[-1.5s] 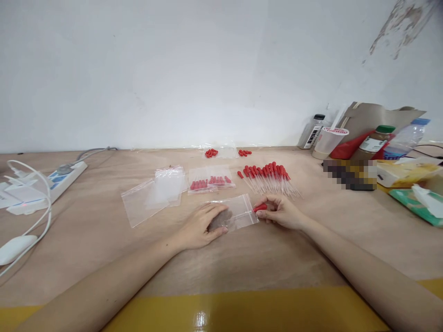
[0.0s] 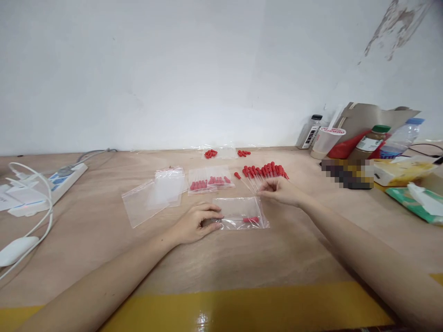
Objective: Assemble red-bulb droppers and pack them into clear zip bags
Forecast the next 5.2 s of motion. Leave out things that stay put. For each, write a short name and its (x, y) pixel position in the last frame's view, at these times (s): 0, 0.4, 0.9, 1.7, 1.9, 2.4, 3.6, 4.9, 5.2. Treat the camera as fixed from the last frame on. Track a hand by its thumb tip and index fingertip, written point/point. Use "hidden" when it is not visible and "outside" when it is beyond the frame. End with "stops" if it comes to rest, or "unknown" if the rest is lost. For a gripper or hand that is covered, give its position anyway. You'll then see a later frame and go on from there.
red-bulb dropper: (242, 182) (241, 181) (276, 192) (246, 209) (243, 210) (236, 215) hidden hidden hidden
red-bulb dropper: hidden hidden hidden hidden hidden hidden (273, 177) (271, 200) (259, 203)
left hand: (220, 226)/(226, 219) (220, 228)/(228, 215) (221, 226)/(228, 214) (222, 226)/(228, 209) (222, 225)/(228, 208) (222, 226)/(229, 214) (221, 226)/(228, 214) unknown
right hand: (259, 195)/(260, 196) (239, 182)/(239, 175) (275, 185)/(282, 172) (260, 206)/(257, 202) (257, 208)/(257, 200) (261, 190)/(262, 190) (268, 179)/(272, 163) (273, 192)/(278, 189) (270, 195)/(269, 193)

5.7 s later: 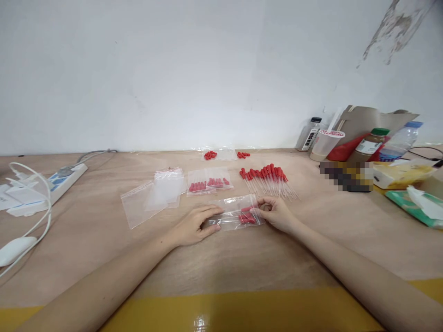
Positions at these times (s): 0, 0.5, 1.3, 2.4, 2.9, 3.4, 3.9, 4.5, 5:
red-bulb dropper: hidden hidden (282, 183) (236, 210) (234, 210) (234, 211) (234, 211) hidden hidden
red-bulb dropper: hidden hidden hidden hidden (284, 179) (283, 179) (263, 195) (238, 204) (232, 207)
right hand: (252, 212)/(254, 211) (270, 185)/(271, 185) (274, 179)/(278, 167) (251, 207)/(251, 209) (277, 170)/(280, 169) (286, 161)/(291, 161) (273, 185)/(278, 189) (251, 200)/(252, 199) (254, 194)/(255, 200)

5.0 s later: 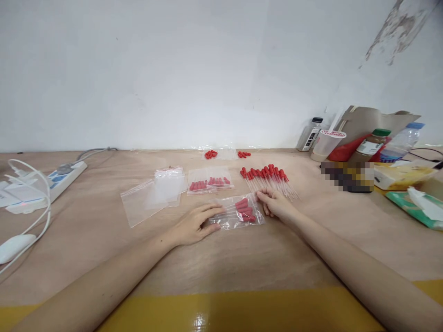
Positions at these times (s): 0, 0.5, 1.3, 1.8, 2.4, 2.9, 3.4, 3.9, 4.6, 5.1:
clear zip bag: (236, 211) (248, 203) (228, 178) stops
clear zip bag: (142, 203) (142, 203) (141, 200) (172, 207) (234, 221) (239, 224) (239, 223) (237, 220) (245, 217) (245, 218)
red-bulb dropper: (233, 207) (244, 197) hidden hidden hidden hidden hidden hidden hidden hidden
red-bulb dropper: hidden hidden hidden hidden (257, 179) (273, 198) (265, 202) (253, 218) (245, 219) (244, 219)
left hand: (219, 226)/(227, 211) (217, 221)/(224, 206) (166, 188)/(147, 192) unknown
right hand: (255, 193)/(255, 199) (258, 191)/(257, 193) (234, 181)/(236, 180) (270, 180)/(272, 183) (254, 176)/(257, 170) (271, 193)/(279, 176) (267, 198)/(274, 193) (263, 223)/(265, 218) (262, 213)/(255, 215) (255, 180)/(255, 176)

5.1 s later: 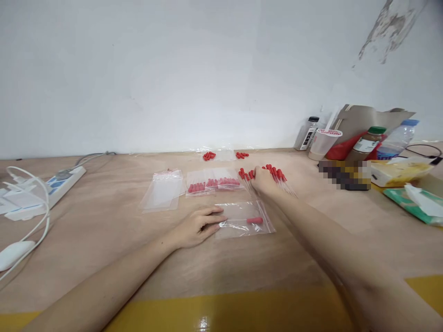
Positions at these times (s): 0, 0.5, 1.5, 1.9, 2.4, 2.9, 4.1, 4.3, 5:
red-bulb dropper: (258, 181) (255, 190) (247, 216) (242, 219) (242, 221) hidden (242, 219) stops
red-bulb dropper: hidden hidden hidden hidden (274, 179) (272, 174) (248, 213) (242, 214) (242, 216)

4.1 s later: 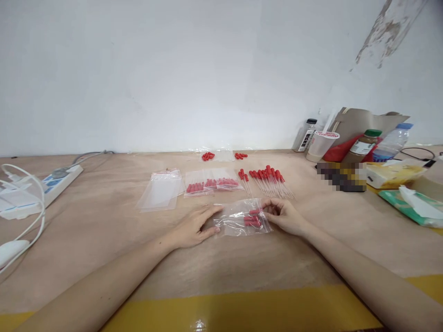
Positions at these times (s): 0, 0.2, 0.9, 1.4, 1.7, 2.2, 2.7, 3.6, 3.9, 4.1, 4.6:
red-bulb dropper: hidden hidden (257, 181) (263, 185) (294, 187) (256, 204) (239, 212) (239, 213) (239, 213) (239, 212) hidden
red-bulb dropper: hidden hidden hidden hidden hidden hidden hidden (255, 173) (283, 191) (275, 195) (246, 209)
right hand: (260, 214)/(260, 211) (257, 214)/(256, 218) (248, 181)/(252, 181) (258, 181)/(261, 176) (287, 184)/(299, 173) (265, 202)/(264, 199) (258, 210)/(258, 213) (253, 176)/(257, 164) (280, 189)/(286, 175) (273, 193)/(284, 186) (261, 203)/(262, 206)

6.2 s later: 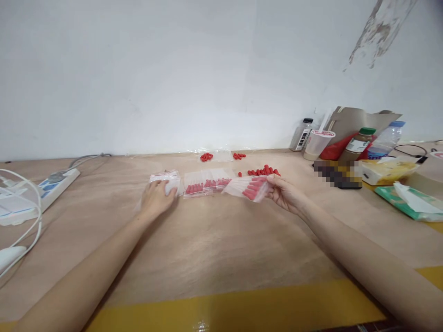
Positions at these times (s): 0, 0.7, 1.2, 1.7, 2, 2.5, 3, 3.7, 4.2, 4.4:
clear zip bag: (246, 188) (230, 184) (220, 181) stops
clear zip bag: (159, 192) (161, 192) (235, 223) (237, 221) (240, 220) stops
red-bulb dropper: (242, 180) (242, 180) (243, 181) (265, 187) (274, 198) (259, 212) (250, 215) (244, 223) (243, 226) (242, 227)
left hand: (178, 188)/(171, 184) (161, 189)/(159, 194) (229, 229)/(236, 215) (229, 234)/(235, 217) (227, 231)/(236, 214) (228, 235)/(235, 210) (228, 234)/(234, 210) (225, 230)/(233, 221) stops

